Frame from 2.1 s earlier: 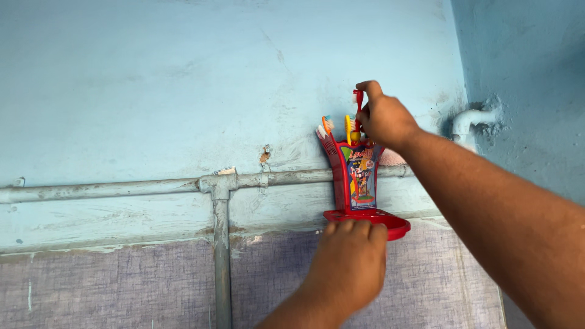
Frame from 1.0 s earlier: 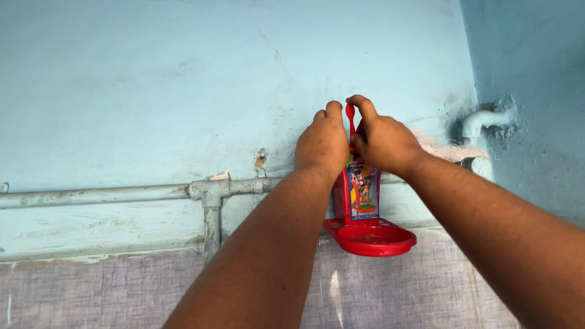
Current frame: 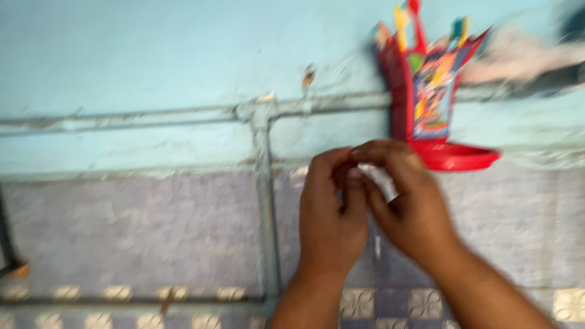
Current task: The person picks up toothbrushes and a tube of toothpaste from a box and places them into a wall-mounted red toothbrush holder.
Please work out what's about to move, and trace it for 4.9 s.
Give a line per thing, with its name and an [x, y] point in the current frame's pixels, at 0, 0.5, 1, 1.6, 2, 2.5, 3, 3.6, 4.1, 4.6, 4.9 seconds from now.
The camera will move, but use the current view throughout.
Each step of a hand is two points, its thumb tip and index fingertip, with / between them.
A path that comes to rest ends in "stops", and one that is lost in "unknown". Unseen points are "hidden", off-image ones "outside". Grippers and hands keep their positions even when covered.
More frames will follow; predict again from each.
left hand: [352, 173]/[349, 156] [236, 270]/[226, 253] outside/[73, 322] outside outside outside outside outside outside outside outside
right hand: [364, 180]/[363, 158] [241, 274]/[234, 254] outside/[94, 313] outside outside outside outside outside outside outside outside

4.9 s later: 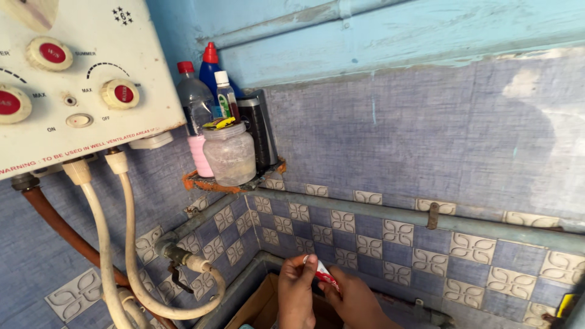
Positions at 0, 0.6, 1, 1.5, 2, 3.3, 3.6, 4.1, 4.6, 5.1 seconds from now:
red and white toothpaste tube: [324, 275] [337, 290] [345, 285] [344, 290] [353, 293] [344, 300] [349, 296] [351, 295] [360, 297] [366, 309]
left hand: [311, 256]/[311, 257] [322, 263]/[315, 265] [324, 264]/[327, 251] [302, 260]/[305, 261] [329, 270]/[330, 261] [333, 273]/[333, 280] [331, 275]/[336, 277] [339, 272]/[342, 279] [346, 271]/[349, 275] [348, 273]/[356, 276]
right hand: [319, 288]/[326, 281] [332, 301]/[332, 296] [338, 294]/[339, 295] [337, 302]/[337, 301] [352, 306]/[355, 298] [345, 313]/[351, 305] [348, 309]/[354, 302] [348, 305]/[358, 303] [352, 303]/[362, 302] [353, 296]/[347, 299]

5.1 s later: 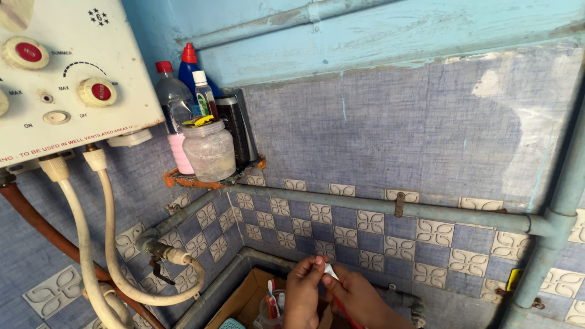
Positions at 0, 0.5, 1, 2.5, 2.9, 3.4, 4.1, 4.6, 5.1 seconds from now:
red and white toothpaste tube: [336, 291] [343, 304] [345, 301] [350, 281] [356, 290] [352, 292] [366, 279] [365, 247] [366, 251]
left hand: [320, 258]/[328, 261] [326, 264]/[337, 268] [331, 257]/[338, 262] [335, 265]/[341, 258] [332, 261]/[341, 263] [337, 259]/[345, 257] [322, 245]/[324, 238] [373, 247]/[364, 233] [347, 240]/[360, 240]
right hand: [323, 279]/[320, 282] [345, 273]/[331, 302] [333, 272]/[327, 285] [341, 274]/[341, 272] [351, 275]/[339, 271] [353, 259]/[338, 279] [352, 256]/[344, 258] [370, 258]/[369, 233] [363, 263]/[363, 236]

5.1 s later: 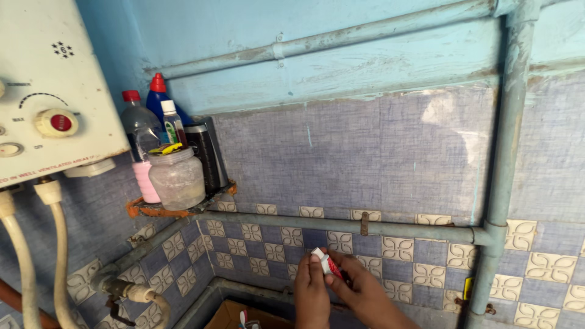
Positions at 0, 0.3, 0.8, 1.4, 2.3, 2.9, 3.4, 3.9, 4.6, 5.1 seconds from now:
red and white toothpaste tube: [330, 266] [344, 269] [364, 290] [385, 282] [584, 310] outside outside outside outside outside
left hand: [312, 256]/[325, 255] [330, 253]/[337, 255] [336, 250]/[341, 255] [372, 244]/[376, 245] [580, 253]/[559, 255] outside outside outside outside outside
right hand: [327, 277]/[327, 251] [334, 281]/[338, 252] [347, 276]/[352, 279] [371, 273]/[366, 269] [553, 284]/[534, 274] outside outside outside outside outside

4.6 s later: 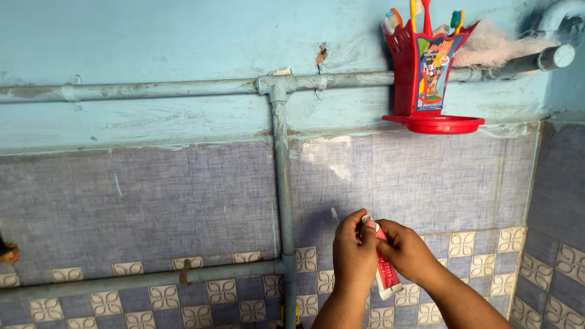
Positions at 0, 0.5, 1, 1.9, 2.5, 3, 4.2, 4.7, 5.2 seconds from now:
red and white toothpaste tube: [383, 259] [399, 253] [387, 244] [371, 262] [374, 252] [369, 262] [363, 257] [364, 241] [386, 241]
left hand: [370, 221]/[364, 212] [383, 223]/[380, 219] [362, 212]/[371, 209] [343, 218]/[353, 212] [342, 216]/[351, 212] [362, 224]/[358, 217] [353, 225]/[354, 233] [349, 220]/[352, 224] [403, 239]/[390, 227]
right hand: [372, 242]/[367, 234] [386, 245]/[389, 230] [383, 263]/[375, 241] [356, 247]/[352, 251] [359, 256]/[363, 246] [367, 263]/[358, 272] [373, 279]/[364, 275] [394, 269]/[384, 264] [402, 275]/[393, 270]

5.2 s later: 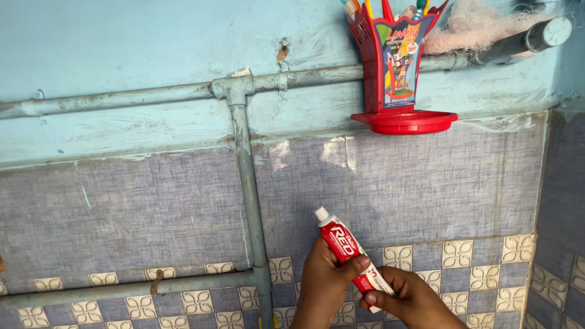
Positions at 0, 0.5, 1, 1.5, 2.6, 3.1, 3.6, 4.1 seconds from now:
red and white toothpaste tube: [352, 257] [362, 259] [366, 269] [362, 243] [376, 263] [442, 193] [485, 80] [434, 113]
left hand: [365, 257]/[352, 242] [362, 244]/[365, 252] [352, 231]/[366, 239] [378, 246]/[370, 237] [366, 232]/[370, 239] [389, 188]/[368, 161] [420, 153]/[410, 131] [381, 148]/[382, 126]
right hand: [370, 296]/[363, 289] [375, 294]/[368, 290] [371, 307]/[366, 302] [372, 285]/[375, 248] [371, 269]/[364, 263] [438, 205]/[430, 194] [490, 62]/[483, 69] [441, 100]/[429, 103]

